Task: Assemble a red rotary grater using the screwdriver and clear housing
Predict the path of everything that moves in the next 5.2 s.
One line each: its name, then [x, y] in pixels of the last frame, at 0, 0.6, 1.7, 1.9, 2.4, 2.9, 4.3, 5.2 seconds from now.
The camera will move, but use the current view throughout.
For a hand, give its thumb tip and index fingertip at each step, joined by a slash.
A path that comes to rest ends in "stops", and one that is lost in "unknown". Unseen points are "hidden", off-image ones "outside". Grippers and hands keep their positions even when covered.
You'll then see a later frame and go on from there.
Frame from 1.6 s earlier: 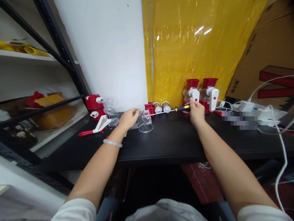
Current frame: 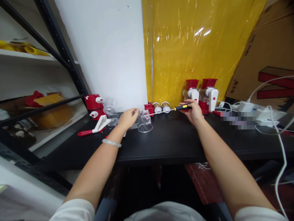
right hand: [188, 102]/[187, 101] [190, 100]/[189, 101] [192, 99]/[185, 103] [189, 99]/[187, 99] [192, 99]/[187, 102] [191, 97]/[189, 104] [190, 99]/[187, 99] [193, 98]/[187, 102]

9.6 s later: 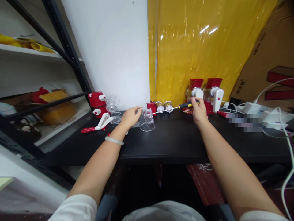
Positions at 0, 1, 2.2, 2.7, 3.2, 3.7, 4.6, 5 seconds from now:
right hand: [191, 99]/[192, 99] [193, 99]/[193, 100] [194, 98]/[193, 100] [193, 98]/[193, 100] [194, 99]/[192, 100] [198, 97]/[191, 100] stops

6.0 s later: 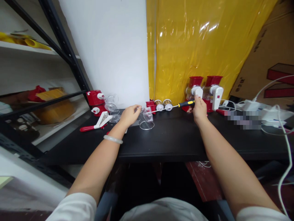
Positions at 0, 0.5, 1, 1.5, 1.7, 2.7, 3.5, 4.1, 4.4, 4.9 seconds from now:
left hand: [141, 108]/[142, 108] [141, 108]/[142, 108] [141, 108]/[142, 108] [141, 108]/[142, 108] [141, 107]/[142, 108] [139, 107]/[139, 109] [139, 107]/[140, 109] [139, 107]/[139, 108] [139, 107]/[136, 107] [144, 113]/[137, 109]
right hand: [196, 94]/[193, 102] [198, 94]/[193, 103] [196, 96]/[194, 105] [197, 95]/[192, 103] [198, 97]/[189, 102] [190, 97]/[185, 99] [190, 97]/[187, 103] [189, 100]/[188, 99] [191, 97]/[189, 101] [193, 96]/[190, 100]

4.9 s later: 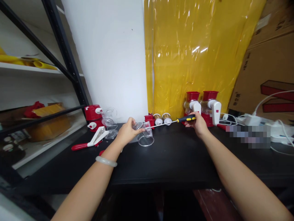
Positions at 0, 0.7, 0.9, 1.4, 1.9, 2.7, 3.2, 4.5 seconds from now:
left hand: [143, 129]/[135, 125] [147, 133]/[136, 132] [147, 133]/[136, 132] [147, 132]/[136, 133] [146, 131]/[141, 130] stops

